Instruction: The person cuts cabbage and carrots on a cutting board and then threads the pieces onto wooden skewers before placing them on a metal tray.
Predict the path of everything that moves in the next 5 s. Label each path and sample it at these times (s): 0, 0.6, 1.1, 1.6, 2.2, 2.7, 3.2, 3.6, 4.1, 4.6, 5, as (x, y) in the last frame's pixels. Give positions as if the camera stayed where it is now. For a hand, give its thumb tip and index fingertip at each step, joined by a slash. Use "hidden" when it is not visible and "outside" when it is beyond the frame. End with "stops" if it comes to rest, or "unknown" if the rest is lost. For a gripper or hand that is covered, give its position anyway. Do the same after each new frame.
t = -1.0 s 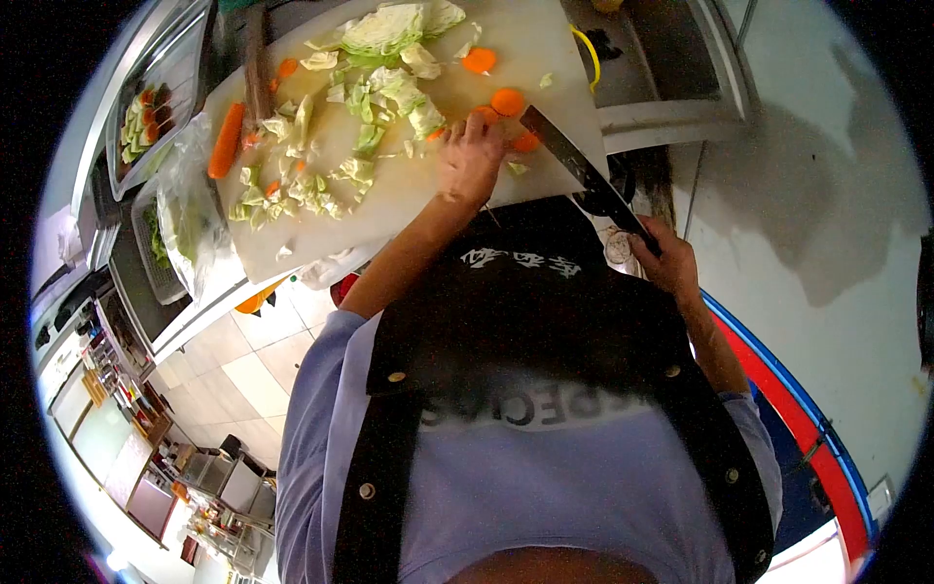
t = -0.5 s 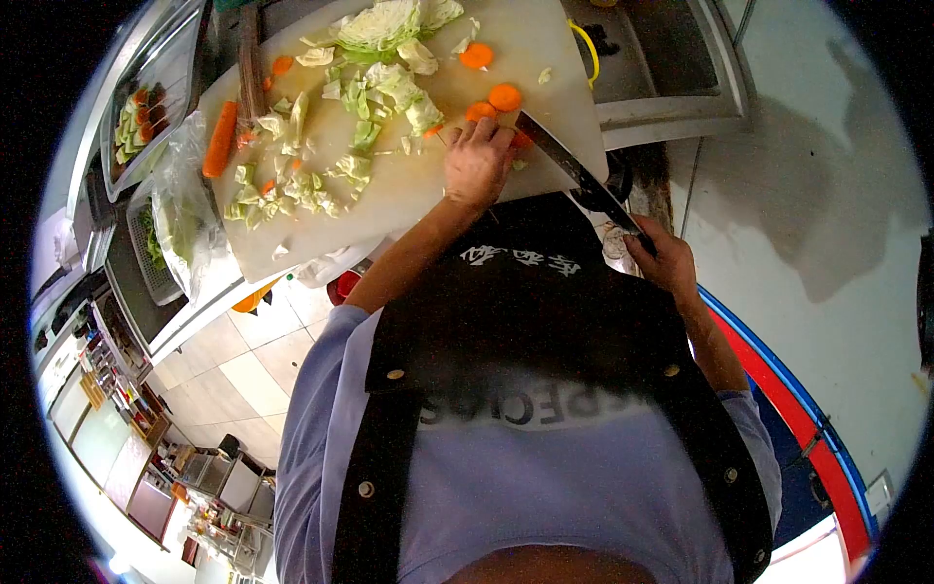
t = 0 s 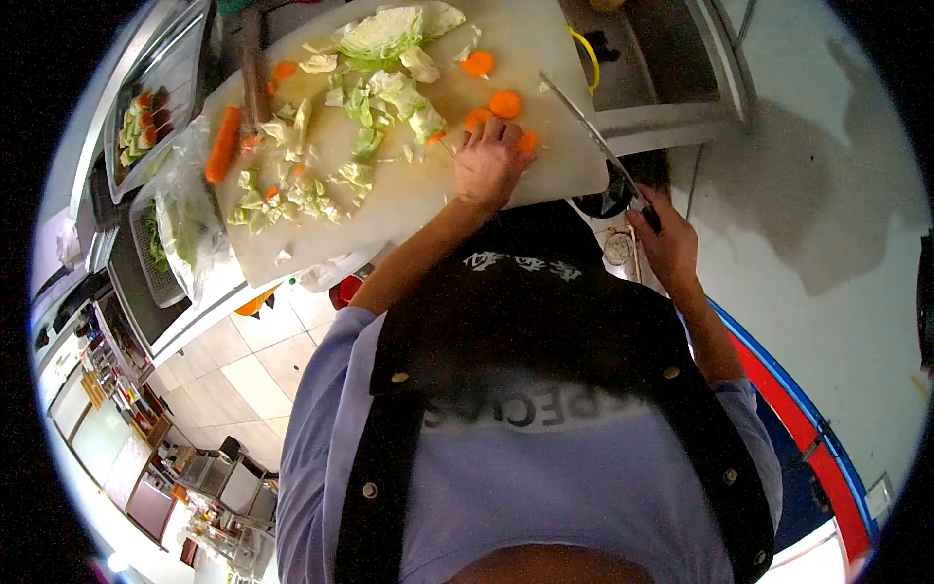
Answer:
cleaver with black handle: (595, 142) (569, 172) (585, 143) (531, 66) (488, 79) stops
round carrot slice: hidden hidden hidden (430, 114) (334, 142) (319, 143) (301, 152) (294, 161) (299, 168) (310, 172) (324, 172)
wooden skewer with cabbage chunks: (412, 105) (412, 105) (412, 105) (412, 105) (412, 105) (394, 148) (388, 150) (386, 152) (382, 161) (387, 168) (394, 162)
left hand: (526, 156)/(517, 136) (523, 156)/(513, 143) (522, 155)/(511, 138) (425, 125)/(425, 123) (323, 156)/(342, 142) (310, 158)/(323, 150) (290, 166)/(303, 156) (282, 174)/(295, 163) (294, 181)/(294, 168) (311, 185)/(310, 169) (332, 187)/(331, 167)
right hand: (632, 213)/(640, 189) (619, 243)/(625, 221) (623, 218)/(635, 192) (571, 134)/(574, 100) (437, 157)/(442, 142) (451, 165)/(453, 155) (446, 166)/(443, 154) (446, 169)/(445, 158) (438, 177)/(437, 163) (446, 184)/(448, 173) (447, 168)/(448, 160)

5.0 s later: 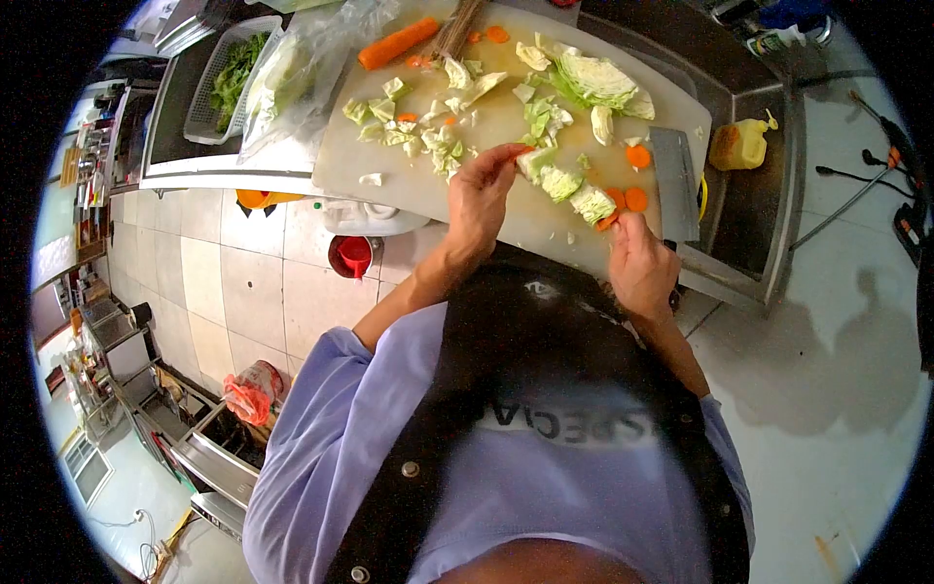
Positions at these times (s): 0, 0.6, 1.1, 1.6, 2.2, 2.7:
round carrot slice: (522, 150) (507, 105) (449, 89) outside outside outside
wooden skewer with cabbage chunks: (566, 187) (563, 141) (523, 116) outside outside outside
left hand: (513, 165)/(522, 150) (502, 139)/(502, 102) (454, 125)/(443, 85) (344, 200)/(346, 187) (321, 244)/(325, 234) (330, 251)/(335, 241)
right hand: (618, 226)/(623, 222) (608, 184)/(608, 190) (577, 150)/(571, 156) outside outside outside

